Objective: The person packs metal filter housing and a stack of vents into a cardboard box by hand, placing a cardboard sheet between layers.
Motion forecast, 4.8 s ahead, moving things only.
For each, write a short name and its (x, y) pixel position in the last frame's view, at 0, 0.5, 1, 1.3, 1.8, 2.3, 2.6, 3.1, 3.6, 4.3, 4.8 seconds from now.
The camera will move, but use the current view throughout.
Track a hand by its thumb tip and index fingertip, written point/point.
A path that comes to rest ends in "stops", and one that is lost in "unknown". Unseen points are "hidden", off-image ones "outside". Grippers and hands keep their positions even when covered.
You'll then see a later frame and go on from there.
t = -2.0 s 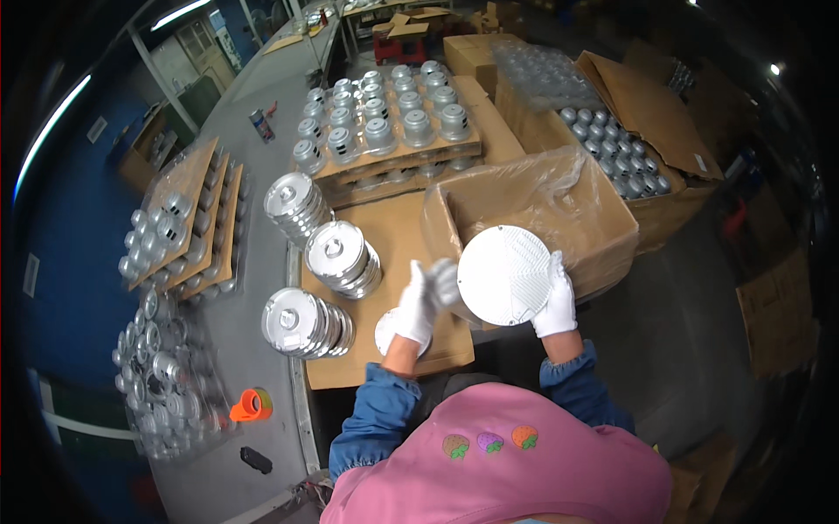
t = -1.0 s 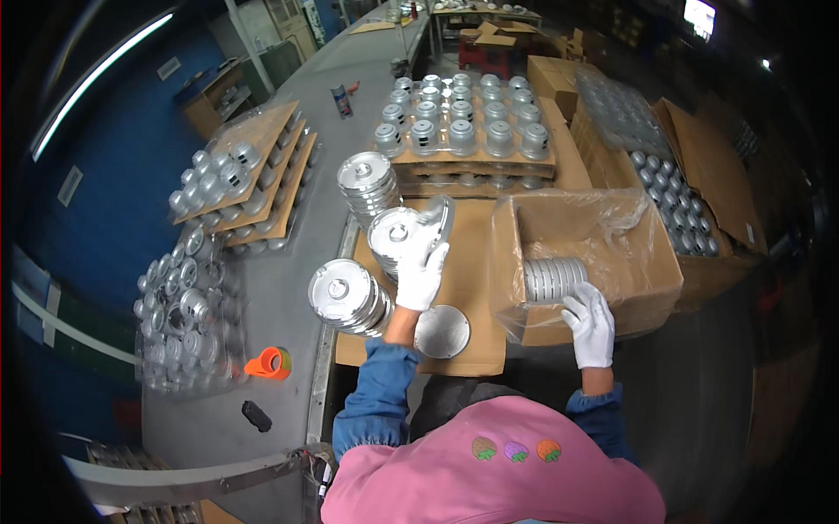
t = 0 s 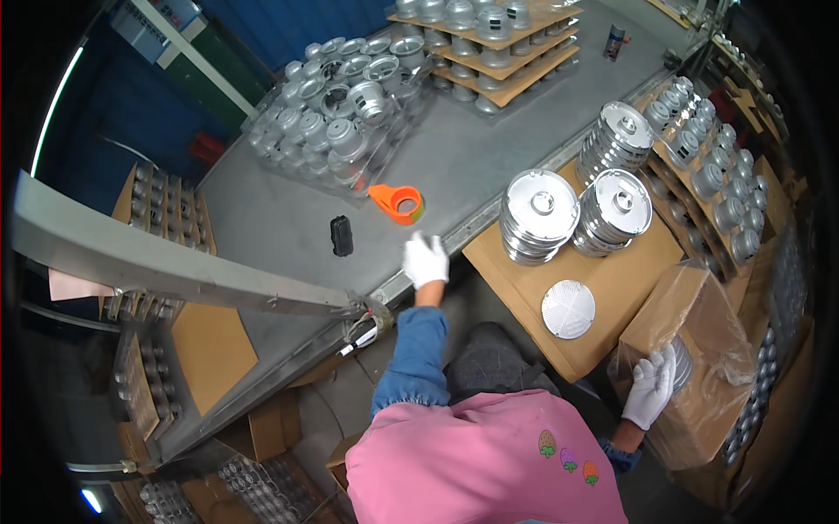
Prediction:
round ribbed silver metal vent disc: (568, 309) (568, 309) (568, 309) (568, 309) (558, 318) (546, 310) stops
left hand: (438, 240)/(422, 237) (407, 234)/(400, 239) (561, 325)/(562, 320) (555, 321)/(550, 308) (542, 311)/(538, 296) (551, 291)/(546, 285) stops
right hand: (669, 363)/(668, 345) (657, 363)/(657, 347) (562, 331)/(561, 328) (566, 331)/(563, 327) (579, 343)/(577, 342) (558, 331)/(561, 330) (558, 317)/(561, 318) (553, 323)/(556, 322) (558, 313)/(558, 315) (556, 295)/(557, 293) (563, 298)/(564, 293)

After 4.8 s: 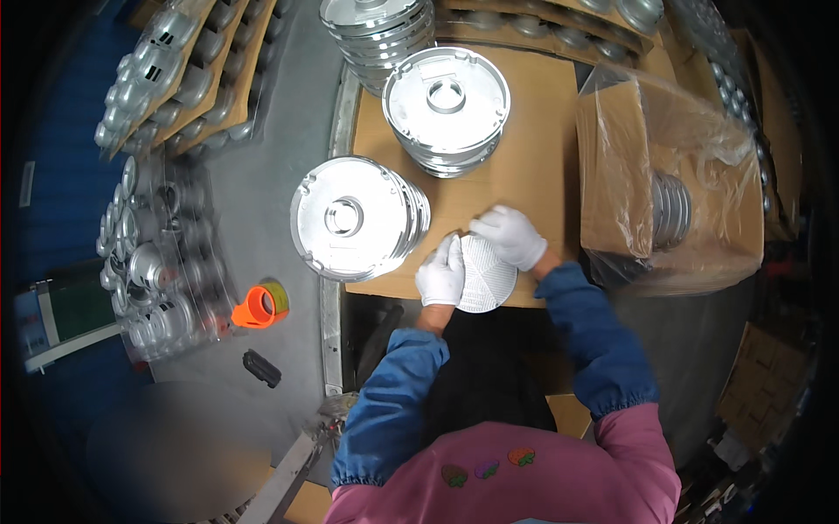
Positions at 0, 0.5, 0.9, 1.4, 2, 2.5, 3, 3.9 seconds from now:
right hand: (483, 237)/(479, 232) (482, 239)/(480, 232) (471, 248)/(475, 242) (478, 255)/(485, 248) (476, 251)/(482, 246) (485, 280)/(492, 276) (509, 268)/(507, 261) (510, 269)/(509, 260)

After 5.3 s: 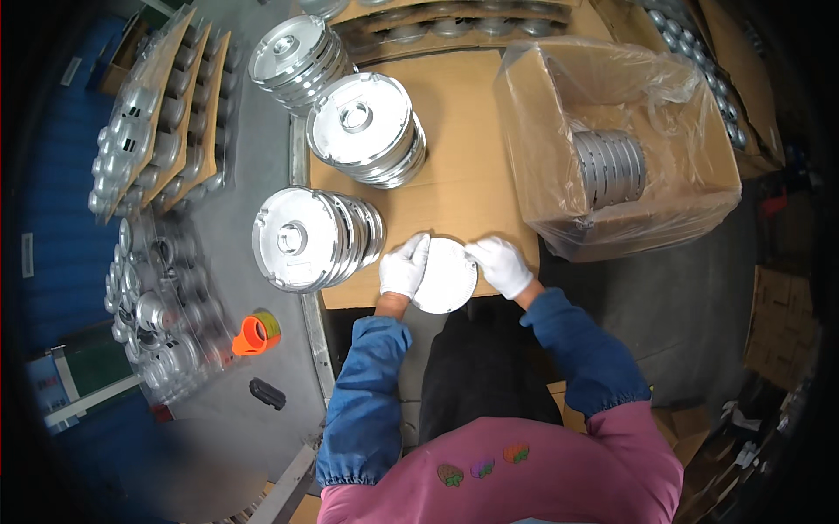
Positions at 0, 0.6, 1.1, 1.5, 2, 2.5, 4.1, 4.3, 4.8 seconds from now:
right hand: (477, 257)/(470, 251) (471, 249)/(463, 240) (472, 266)/(470, 262) (454, 263)/(459, 263) (442, 248)/(448, 248) (452, 241)/(448, 233) (457, 241)/(454, 238) (446, 238)/(444, 236) (459, 246)/(455, 242)

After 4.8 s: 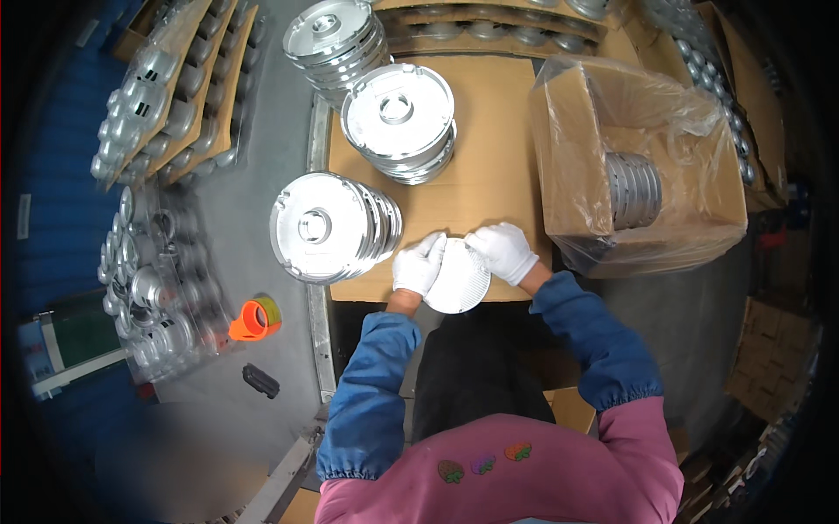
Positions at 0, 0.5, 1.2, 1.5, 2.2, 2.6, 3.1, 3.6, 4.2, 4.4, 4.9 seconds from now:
round ribbed silver metal vent disc: (454, 275) (455, 272) (470, 293) (443, 293) (525, 336) (536, 363) (542, 384) (556, 398) (538, 391) (522, 388) (518, 393)
small thin metal scraper blade: hidden hidden hidden hidden (570, 341) (578, 375) (612, 366) hidden hidden hidden (567, 392)
left hand: (444, 240)/(439, 236) (445, 238)/(439, 234) (465, 315)/(473, 285) (452, 312)/(464, 296) (493, 366)/(497, 319) (498, 393)/(512, 347) (518, 412)/(531, 359) (533, 426)/(551, 371) (519, 417)/(528, 365) (506, 415)/(512, 361) (490, 422)/(498, 362)
right hand: (473, 249)/(470, 245) (464, 242)/(461, 237) (564, 340)/(565, 335) (561, 348)/(561, 344) (591, 347)/(579, 341) (604, 376)/(593, 374) (604, 373)/(613, 367) (592, 377)/(597, 370) (560, 369)/(565, 357) (548, 373)/(548, 361) (576, 389)/(572, 391)

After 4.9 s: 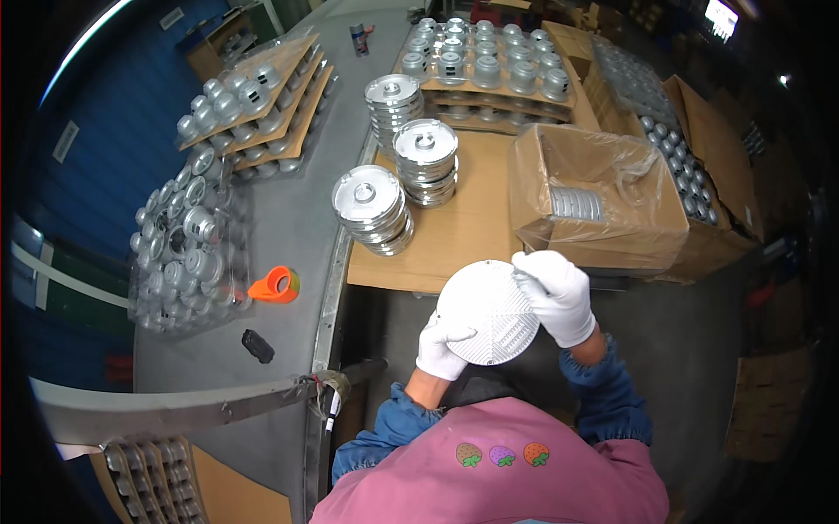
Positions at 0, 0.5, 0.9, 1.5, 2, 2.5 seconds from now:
round ribbed silver metal vent disc: (489, 312) (506, 312) (501, 310) (494, 310) (492, 308) (486, 308)
left hand: (467, 334)/(474, 290) (490, 336)/(495, 291) (493, 335)/(490, 293) (484, 333)/(484, 292) (485, 333)/(486, 290) (474, 331)/(472, 286)
right hand: (528, 277)/(520, 261) (515, 293)/(510, 275) (503, 283)/(500, 267) (499, 284)/(495, 268) (485, 284)/(479, 264) (475, 272)/(469, 261)

